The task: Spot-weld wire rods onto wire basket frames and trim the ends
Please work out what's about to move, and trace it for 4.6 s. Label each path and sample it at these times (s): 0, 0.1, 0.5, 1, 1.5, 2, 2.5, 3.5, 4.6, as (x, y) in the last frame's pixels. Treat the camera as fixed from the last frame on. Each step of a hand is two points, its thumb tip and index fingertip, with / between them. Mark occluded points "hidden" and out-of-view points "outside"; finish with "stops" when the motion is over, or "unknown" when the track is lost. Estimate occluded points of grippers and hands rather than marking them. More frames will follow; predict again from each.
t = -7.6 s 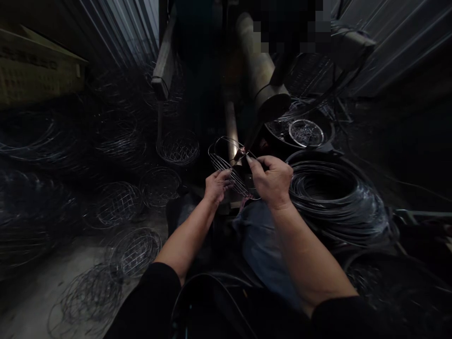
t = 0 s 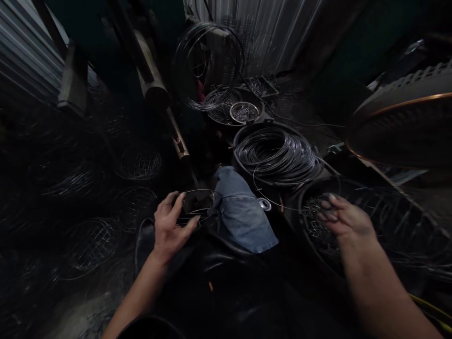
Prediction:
round wire basket frame: (192, 208) (187, 211) (187, 214) (187, 214) (187, 214) (187, 214) (187, 213) (186, 171) (176, 161)
thin wire ring: hidden (293, 184) (276, 190) (259, 187) (287, 210) (224, 204) (202, 214) (185, 163) (174, 154)
left hand: (197, 214)/(186, 194) (206, 212)/(198, 193) (244, 201)/(234, 189) (237, 195)/(236, 186) (261, 221)/(258, 214) (201, 242)/(197, 229) (177, 224)/(171, 199) (172, 183)/(172, 171) (170, 173)/(167, 164)

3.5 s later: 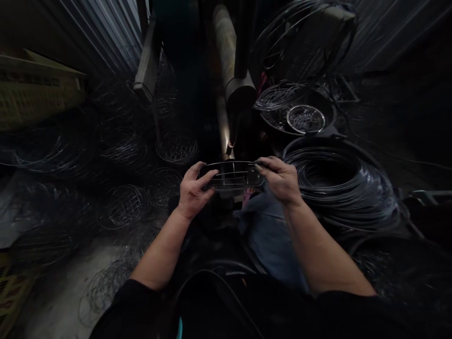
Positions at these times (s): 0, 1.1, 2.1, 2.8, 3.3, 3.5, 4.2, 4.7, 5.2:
round wire basket frame: (232, 177) (225, 163) (225, 155) (229, 158) (238, 168) (234, 166) (230, 162) (236, 168) (229, 166)
thin wire ring: (233, 168) (224, 155) (226, 146) (230, 150) hidden hidden hidden hidden hidden
left hand: (212, 184)/(216, 171) (213, 173)/(213, 163) (213, 165)/(212, 154) (231, 187)/(233, 176) (248, 188)/(234, 167) (237, 180)/(233, 171) (232, 174)/(232, 167) (235, 185)/(234, 171) (234, 184)/(225, 166)
right hand: (255, 166)/(252, 165) (242, 156)/(240, 156) (242, 147)/(239, 146) (264, 159)/(265, 156) (259, 179)/(260, 180) (250, 176)/(250, 177) (244, 168)/(243, 171) (257, 194)/(255, 193) (247, 172)/(241, 174)

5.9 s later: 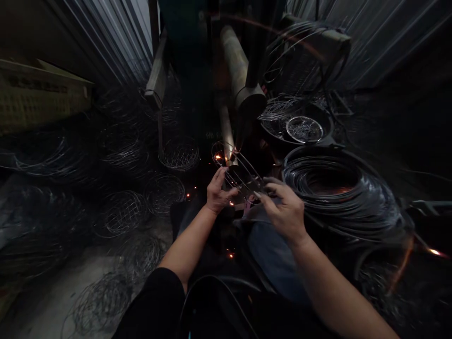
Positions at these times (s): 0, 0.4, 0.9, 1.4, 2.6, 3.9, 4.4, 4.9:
left hand: (239, 188)/(229, 169) (238, 181)/(224, 163) (239, 182)/(227, 167) (233, 176)/(227, 167) (228, 172)/(227, 173) (221, 171)/(231, 181) (238, 186)/(229, 168) (238, 180)/(225, 161)
right hand: (259, 189)/(259, 187) (255, 172)/(250, 173) (260, 182)/(260, 179) (248, 165)/(242, 170) (254, 173)/(249, 175) (254, 166)/(251, 167) (264, 196)/(262, 194) (253, 171)/(250, 174)

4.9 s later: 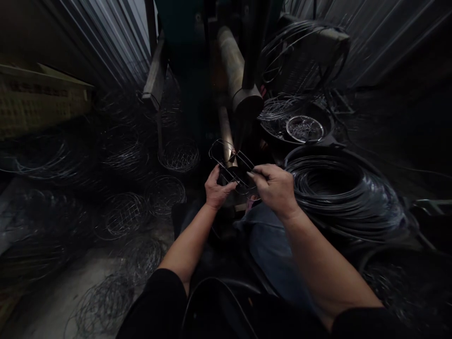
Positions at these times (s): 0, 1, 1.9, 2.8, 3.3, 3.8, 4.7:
round wire basket frame: (233, 167) (234, 176) (230, 174) (238, 171) (243, 175) (248, 174) (228, 162)
left hand: (238, 181)/(225, 163) (241, 187)/(225, 167) (227, 176)/(222, 159) (229, 177)/(225, 165) (234, 178)/(229, 169) (240, 186)/(227, 177) (254, 194)/(239, 172)
right hand: (253, 173)/(249, 176) (271, 182)/(269, 179) (228, 147)/(238, 145) (223, 143)/(232, 141) (226, 141)/(237, 142) (249, 231)/(245, 214) (232, 221)/(239, 193)

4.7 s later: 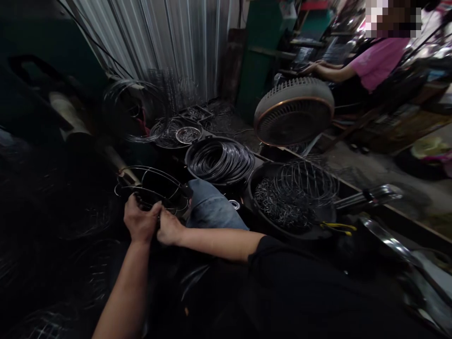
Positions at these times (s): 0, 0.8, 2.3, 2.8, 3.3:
round wire basket frame: (153, 191) (152, 197) outside outside hidden
left hand: (158, 200)/(140, 192) (145, 201)/(148, 196) unknown

